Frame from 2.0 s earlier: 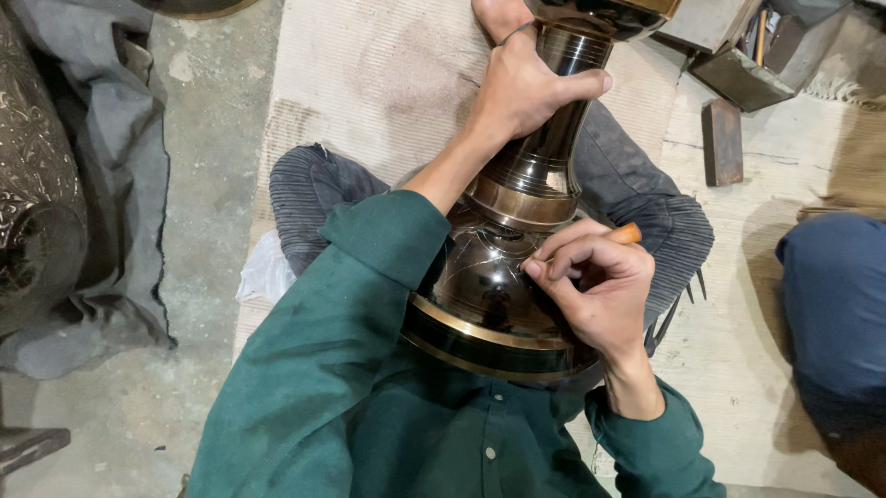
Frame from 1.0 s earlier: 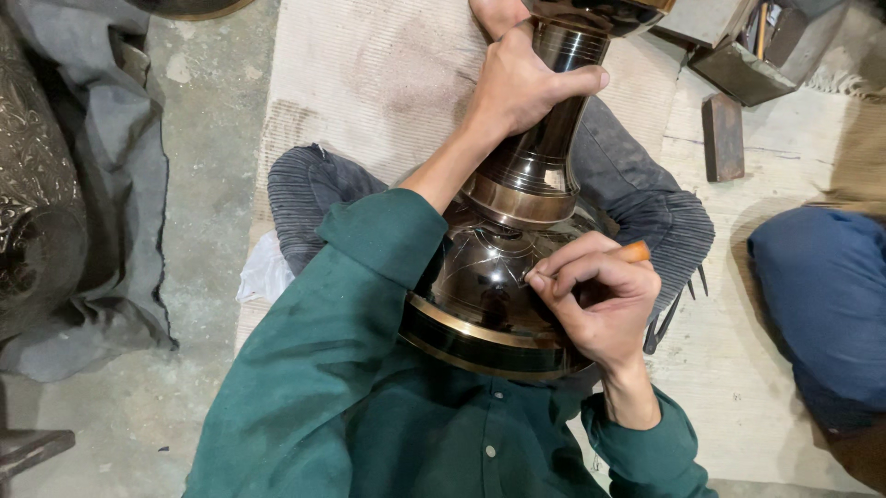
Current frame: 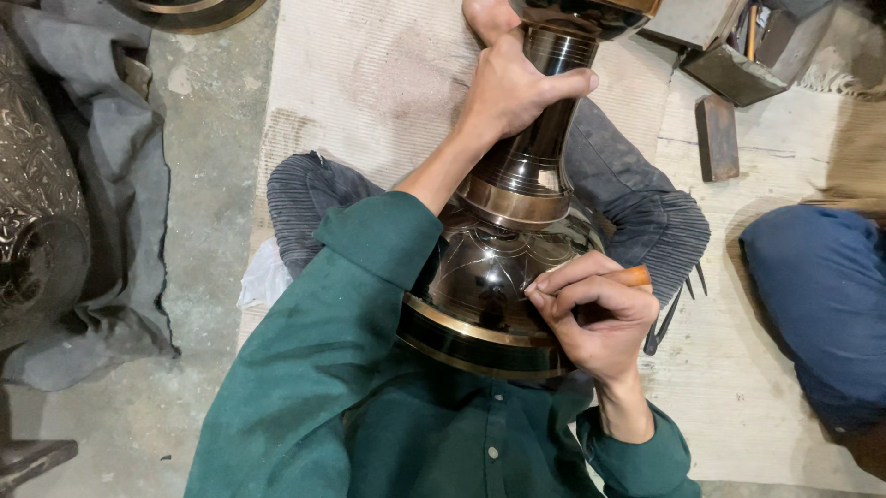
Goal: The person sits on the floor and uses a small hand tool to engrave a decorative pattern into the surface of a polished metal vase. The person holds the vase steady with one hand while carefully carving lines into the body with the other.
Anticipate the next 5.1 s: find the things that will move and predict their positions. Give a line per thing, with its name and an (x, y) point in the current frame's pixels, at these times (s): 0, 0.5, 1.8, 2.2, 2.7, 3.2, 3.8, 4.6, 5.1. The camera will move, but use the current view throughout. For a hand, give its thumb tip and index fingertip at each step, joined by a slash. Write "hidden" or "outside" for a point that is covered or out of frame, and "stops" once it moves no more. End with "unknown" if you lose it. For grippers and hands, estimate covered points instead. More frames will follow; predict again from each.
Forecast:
orange-handled engraving tool: (605, 281) (606, 289) (622, 356) (612, 361) (674, 328) (604, 247) (600, 248) (604, 252) (608, 252)
left hand: (586, 83)/(550, 53) (584, 83)/(547, 54) (588, 101)/(562, 57) (583, 97)/(568, 48) (587, 96)/(566, 58) (581, 93)/(566, 61) (580, 98)/(564, 62) (582, 94)/(565, 62) (580, 89)/(566, 54)
right hand: (534, 289)/(552, 308) (534, 296)/(551, 313) (589, 344)/(594, 309) (562, 363)/(574, 323) (611, 341)/(630, 296) (558, 247)/(577, 212) (553, 245)/(567, 229) (552, 249)/(568, 255) (554, 250)/(572, 259)

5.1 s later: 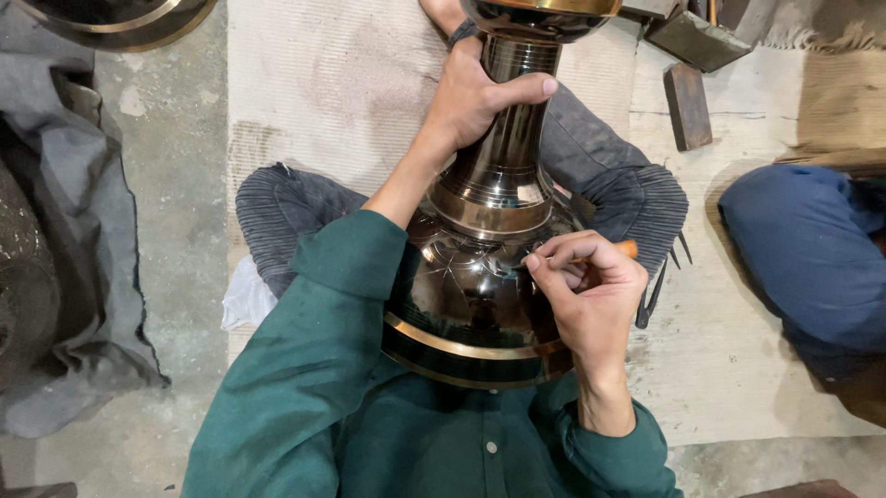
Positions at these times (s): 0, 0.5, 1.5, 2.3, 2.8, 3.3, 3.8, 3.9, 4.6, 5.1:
dark polished metal vase with brass bands: (491, 217) (493, 212) (494, 209) stops
orange-handled engraving tool: (587, 256) (592, 263) (598, 275) (600, 287) (602, 297) (601, 306) (603, 315) (603, 317) (591, 289) (590, 288)
left hand: (547, 88)/(530, 48) (548, 81)/(533, 41) (547, 77)/(533, 47) (545, 74)/(527, 48) (545, 71)/(531, 49) (542, 71)/(529, 41) (543, 66)/(530, 39) (544, 65)/(531, 41) (541, 65)/(526, 38) (537, 62)/(518, 45)
right hand: (533, 256)/(552, 266) (536, 265)/(555, 275) (537, 272)/(556, 286) (539, 284)/(559, 301) (541, 293)/(559, 311) (540, 304)/(557, 323) (539, 312)/(557, 334) (538, 313)/(556, 335) (547, 277)/(568, 256) (547, 270)/(581, 247)

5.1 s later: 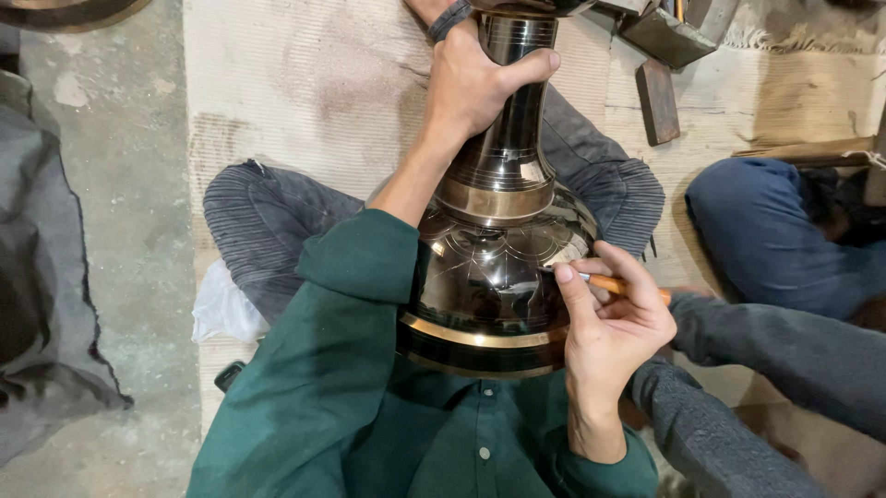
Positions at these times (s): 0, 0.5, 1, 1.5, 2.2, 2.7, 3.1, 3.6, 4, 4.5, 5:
orange-handled engraving tool: (608, 284) (612, 281) (608, 286) (607, 287) (604, 288) (599, 292) (593, 293) (589, 294) (586, 296) stops
right hand: (563, 268)/(597, 245) (561, 263)/(574, 261) (556, 270)/(566, 272) (555, 273)/(564, 274) (551, 274)/(559, 276) (544, 279)/(551, 283) (537, 285)/(545, 289) (534, 285)/(540, 292) (534, 288)/(538, 296) (532, 296)/(535, 303) (523, 301)/(529, 309)

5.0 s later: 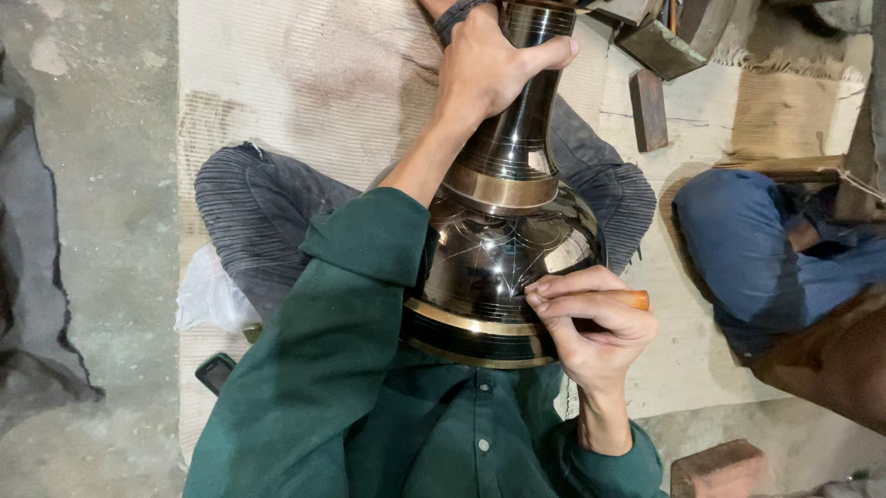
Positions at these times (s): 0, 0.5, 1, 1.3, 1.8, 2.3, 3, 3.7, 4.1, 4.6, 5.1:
dark polished metal vase with brass bands: (501, 190) (500, 188) (506, 185) (495, 188) (495, 180) (498, 174) stops
orange-handled engraving tool: (592, 296) (603, 291) (636, 307) (594, 333) (633, 305) (573, 207) (572, 202) (572, 206) (573, 207) (574, 210) (580, 212)
left hand: (568, 54)/(522, 37) (563, 54)/(528, 33) (567, 56)/(544, 35) (564, 60)/(532, 9) (582, 46)/(547, 12) (586, 41)/(546, 25) (586, 38)/(552, 23) (584, 38)/(543, 0) (580, 41)/(549, 20) (584, 38)/outside (583, 40)/(550, 8)
right hand: (534, 297)/(541, 304) (549, 302)/(561, 304) (600, 312)/(612, 265) (559, 329)/(571, 298) (580, 329)/(605, 261) (528, 229)/(536, 185) (518, 223)/(534, 234) (517, 224)/(536, 239) (517, 227)/(536, 239) (519, 229)/(541, 241) (523, 232)/(545, 245)

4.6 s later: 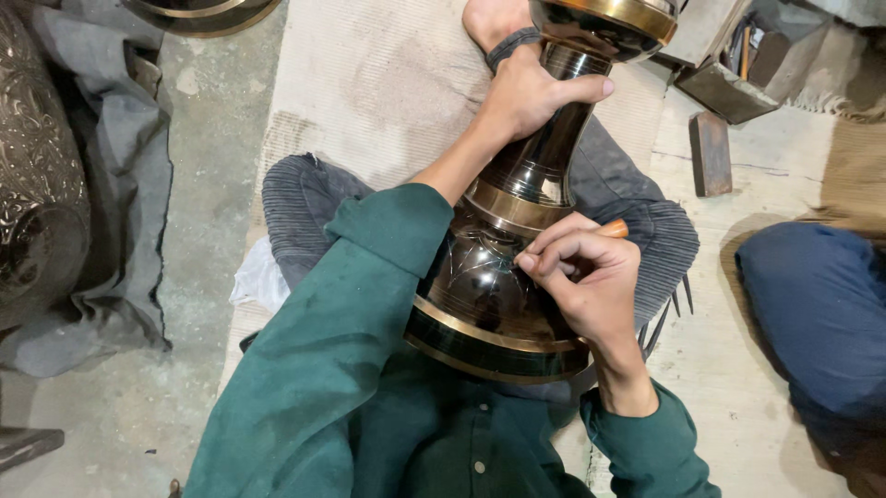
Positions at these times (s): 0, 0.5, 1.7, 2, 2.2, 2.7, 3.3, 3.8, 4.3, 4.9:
orange-handled engraving tool: (579, 243) (585, 246) (595, 264) (600, 273) (601, 273) (600, 273) (603, 276) (605, 282) (608, 288) (609, 297)
left hand: (604, 88)/(579, 58) (603, 90)/(580, 64) (603, 89)/(576, 66) (605, 87)/(574, 51) (606, 85)/(575, 47) (604, 87)/(573, 48) (602, 88)/(576, 49) (605, 89)/(574, 51) (603, 88)/(562, 50) (610, 87)/(579, 49)
right hand: (524, 257)/(543, 271) (527, 261)/(546, 275) (535, 274)/(554, 291) (538, 279)/(555, 299) (540, 278)/(555, 297) (539, 277)/(553, 294) (541, 282)/(557, 302) (543, 285)/(559, 305) (546, 289)/(559, 309) (544, 300)/(560, 322)

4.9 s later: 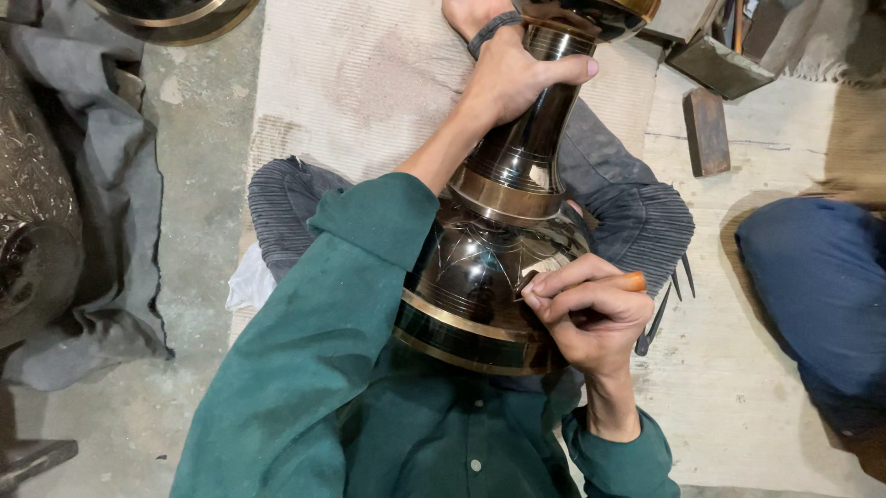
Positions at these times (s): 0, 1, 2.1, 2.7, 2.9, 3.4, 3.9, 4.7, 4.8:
dark polished metal vase with brass bands: (505, 195) (512, 201) (507, 213) stops
orange-handled engraving tool: (595, 285) (638, 345) (647, 286) (592, 233) (592, 233) (592, 240) (592, 243) (597, 249) (597, 249)
left hand: (589, 68)/(558, 31) (585, 70)/(560, 36) (575, 85)/(563, 56) (571, 83)/(563, 68) (570, 85)/(561, 76) (568, 87)/(560, 67) stops
right hand: (530, 292)/(546, 313) (575, 366)/(603, 311) (596, 294)/(616, 253) (543, 236)/(560, 203) (543, 236)/(559, 205) (542, 239)/(555, 239) (542, 240)/(557, 245) (542, 250)/(559, 259) (541, 252)/(559, 260)

